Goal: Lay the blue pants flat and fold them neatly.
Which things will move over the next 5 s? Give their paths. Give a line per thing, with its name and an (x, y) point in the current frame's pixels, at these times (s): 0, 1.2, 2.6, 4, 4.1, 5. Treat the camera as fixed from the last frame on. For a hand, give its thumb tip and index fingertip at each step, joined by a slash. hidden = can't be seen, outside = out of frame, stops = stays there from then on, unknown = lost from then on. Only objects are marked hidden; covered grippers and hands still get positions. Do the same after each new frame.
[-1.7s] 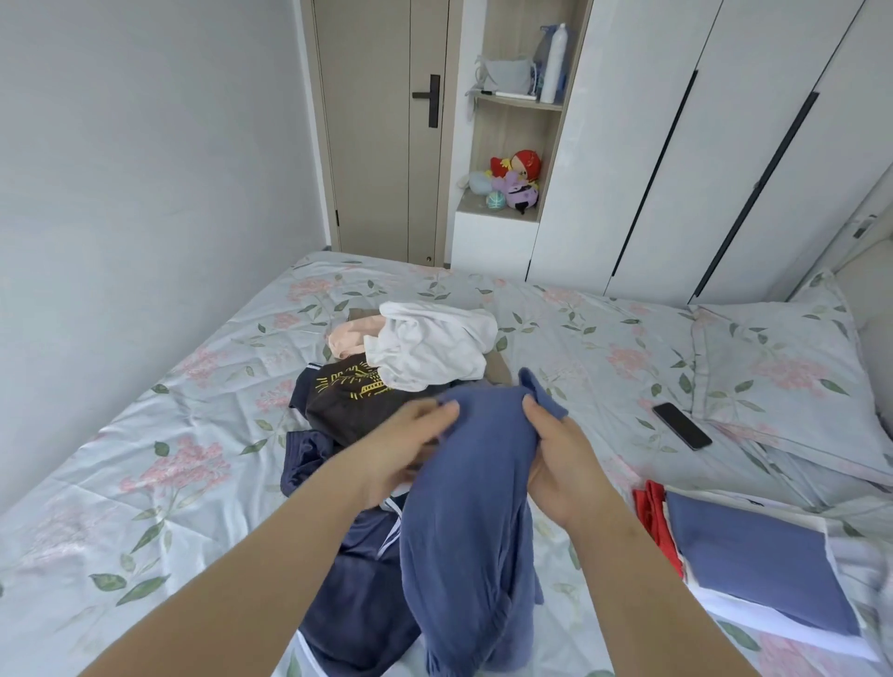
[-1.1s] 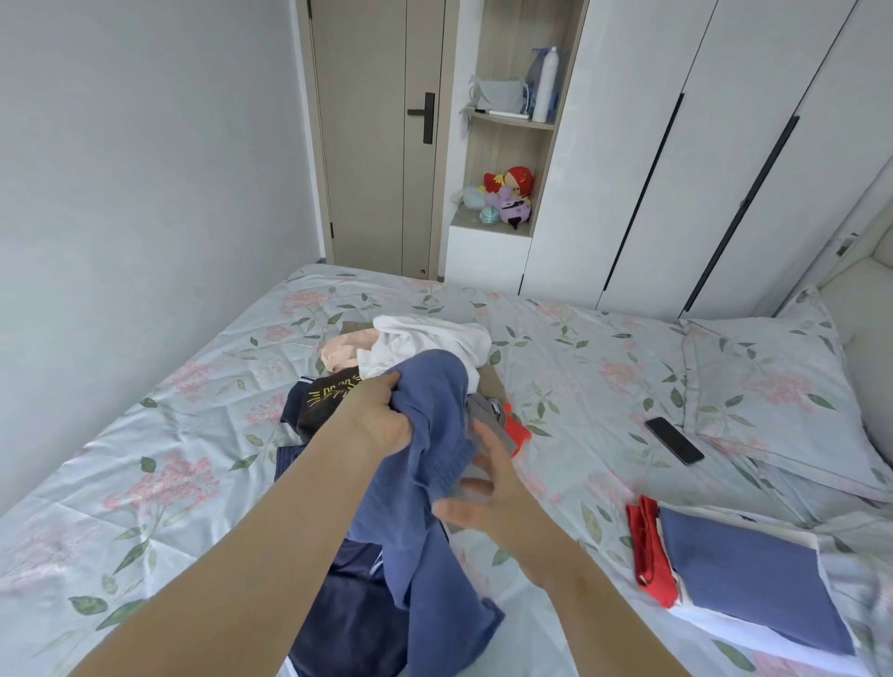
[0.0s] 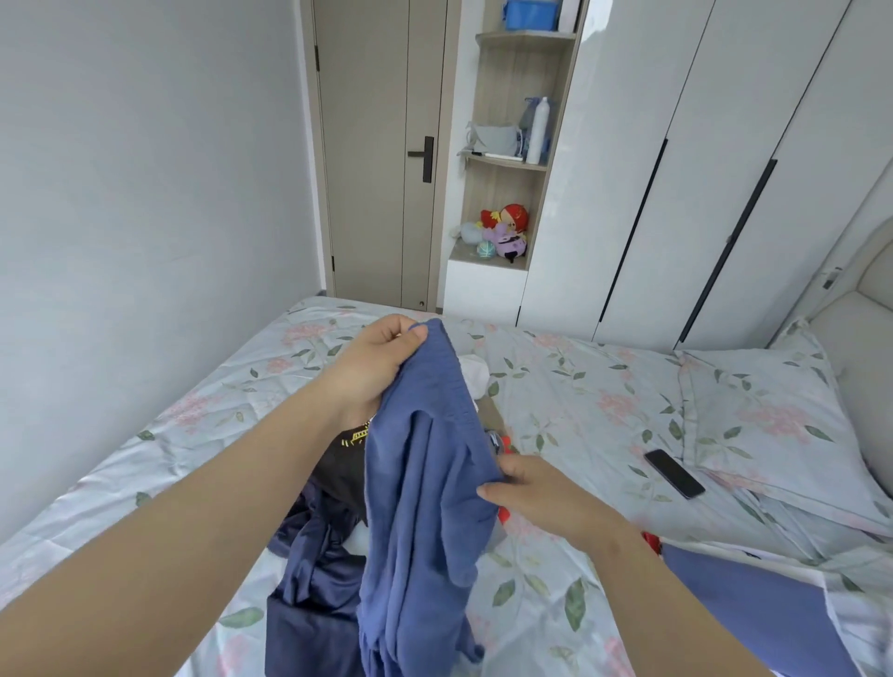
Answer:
blue pants: (426, 510) (443, 469) (447, 430) (467, 471) (465, 474) (472, 479)
left hand: (424, 328)/(424, 344) (378, 291)/(342, 299) (350, 182)/(357, 186) (449, 286)/(458, 296) (474, 288)/(484, 297) (460, 281)/(470, 279)
right hand: (476, 493)/(485, 503) (541, 338)/(568, 350) (562, 272)/(564, 259) (527, 314)/(534, 307) (516, 310)/(514, 307) (493, 348)/(512, 322)

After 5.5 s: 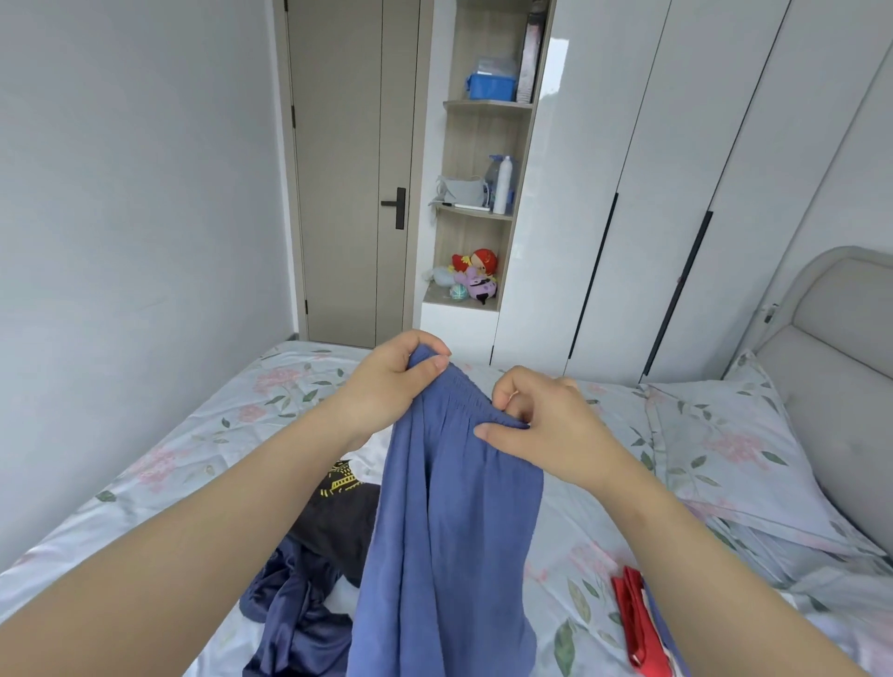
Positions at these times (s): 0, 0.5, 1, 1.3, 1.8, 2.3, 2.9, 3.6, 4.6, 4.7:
blue pants: (449, 544) (469, 582) (568, 651) outside (612, 663) (632, 384) outside outside outside outside
left hand: (444, 351)/(452, 353) (472, 374)/(484, 388) (697, 521)/(678, 495) outside/(860, 602) (594, 469)/(597, 474) (644, 222)/(663, 220) (611, 642)/(632, 671) (551, 630)/(541, 645) outside outside
right hand: (468, 432)/(498, 418) (525, 476)/(555, 466) (822, 599)/outside unknown

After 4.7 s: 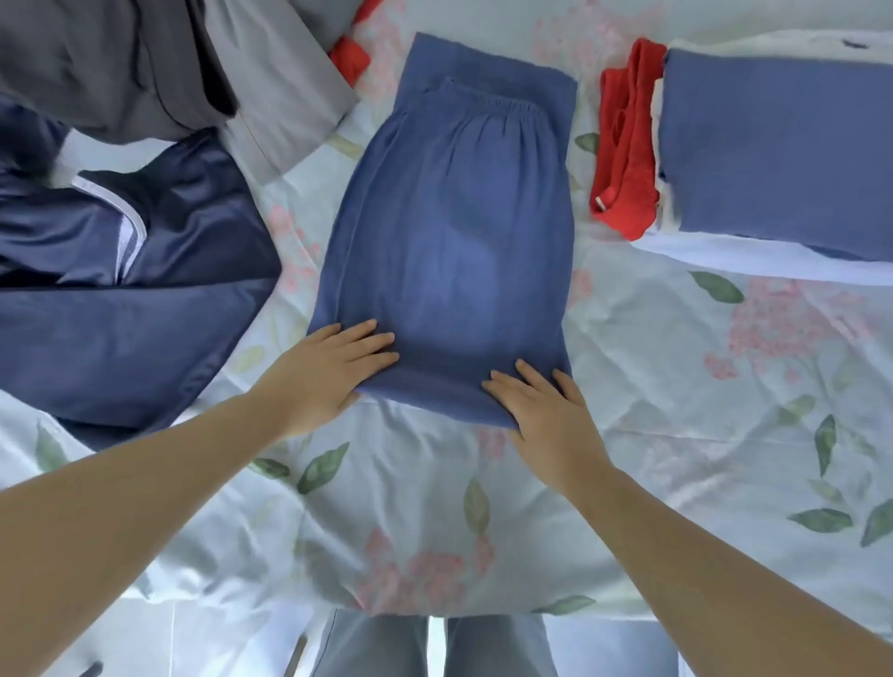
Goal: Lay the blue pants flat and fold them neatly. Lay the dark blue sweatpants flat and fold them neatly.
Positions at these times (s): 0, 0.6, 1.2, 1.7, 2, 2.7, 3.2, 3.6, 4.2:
blue pants: (449, 251) (464, 359) (469, 298) (564, 223) (788, 165) (719, 179) (744, 185) stops
dark blue sweatpants with white stripes: (126, 279) (126, 279) (126, 279) (126, 279) (126, 279) (126, 279) (126, 279) (126, 279) (81, 281)
left hand: (351, 398)/(386, 361) (392, 352)/(366, 358) (434, 266)/(368, 250) (560, 125)/(547, 97) (767, 103)/(712, 35) (732, 194)/(716, 160) (377, 310)/(369, 268) (147, 337)/(77, 268) outside
right hand: (513, 437)/(489, 394) (538, 374)/(536, 372) (502, 302)/(572, 270) (665, 179)/(703, 125) outside (781, 180)/(824, 143) (494, 287)/(495, 235) (244, 343)/(251, 296) (138, 326)/(165, 284)

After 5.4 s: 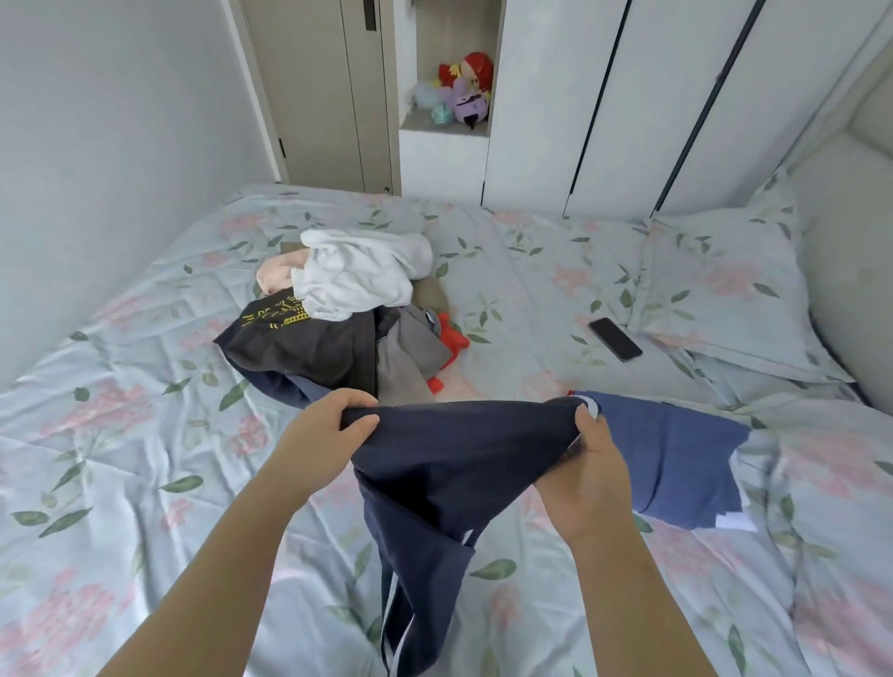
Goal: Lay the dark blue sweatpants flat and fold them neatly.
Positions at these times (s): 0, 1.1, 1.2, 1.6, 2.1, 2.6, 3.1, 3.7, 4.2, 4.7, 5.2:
dark blue sweatpants with white stripes: (440, 482) (410, 495) (420, 496) (456, 506) (465, 476) (449, 259) outside (477, 152) (447, 123) (440, 184) (450, 224)
left hand: (371, 411)/(380, 401) (388, 352)/(397, 356) (413, 369)/(422, 369) (416, 411)/(437, 379) (444, 411)/(430, 387) outside/(369, 47) unknown
right hand: (564, 408)/(553, 398) (473, 441)/(468, 426) (475, 402)/(462, 395) (483, 428)/(478, 407) (510, 376)/(496, 361) (553, 2)/outside unknown

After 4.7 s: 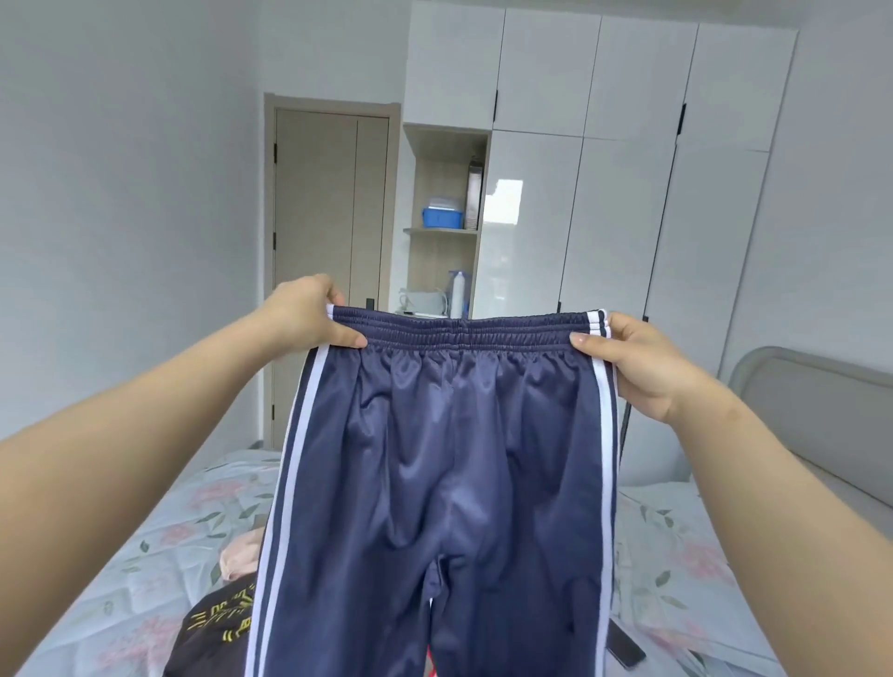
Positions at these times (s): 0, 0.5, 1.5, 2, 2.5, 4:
dark blue sweatpants with white stripes: (446, 516) (452, 551) (411, 633) (434, 596) (439, 530) (471, 520)
left hand: (364, 343)/(337, 312) (348, 340)/(359, 349) (428, 464)/(420, 432) (432, 450)/(421, 388) (405, 364)/(371, 376) (407, 321)/(413, 328)
right hand: (568, 338)/(565, 329) (572, 360)/(562, 357) (487, 464)/(476, 430) (465, 419)/(491, 383) (484, 357)/(470, 358) (527, 351)/(562, 354)

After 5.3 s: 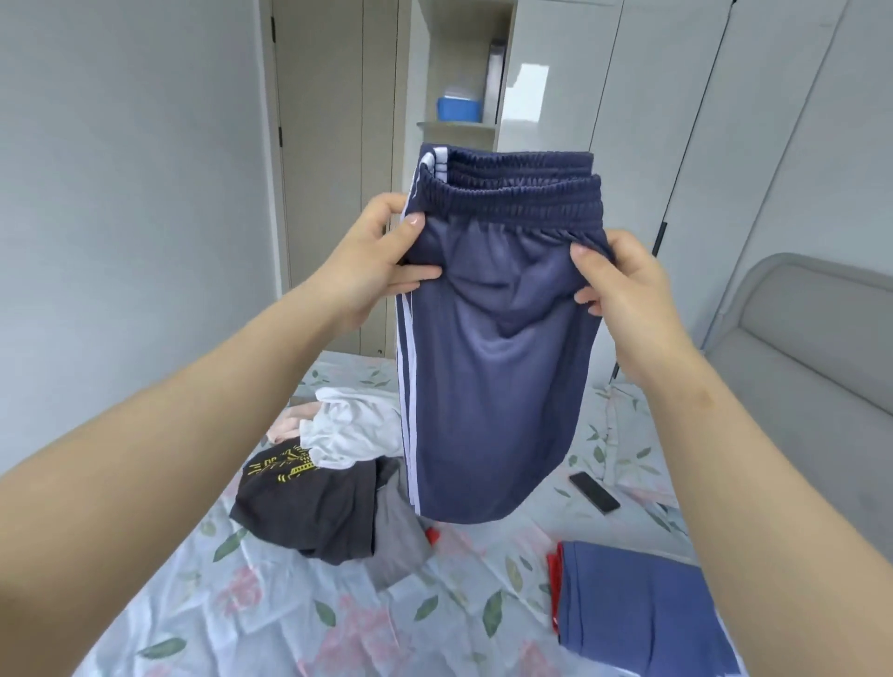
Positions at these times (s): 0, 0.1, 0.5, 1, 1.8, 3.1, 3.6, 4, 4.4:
dark blue sweatpants with white stripes: (495, 356) (475, 414) (399, 668) outside (440, 675) (430, 671) outside (438, 665) outside
left hand: (420, 211)/(427, 215) (407, 274)/(414, 277) (365, 494)/(373, 497) (383, 615)/(388, 617) (435, 605)/(429, 560) outside outside (420, 569)/(421, 571) (400, 653)/(369, 639)
right hand: (574, 245)/(572, 248) (556, 311)/(550, 320) (490, 581)/(504, 610) outside (482, 623)/(502, 592) outside outside (499, 587)/(499, 584) outside/(513, 672)

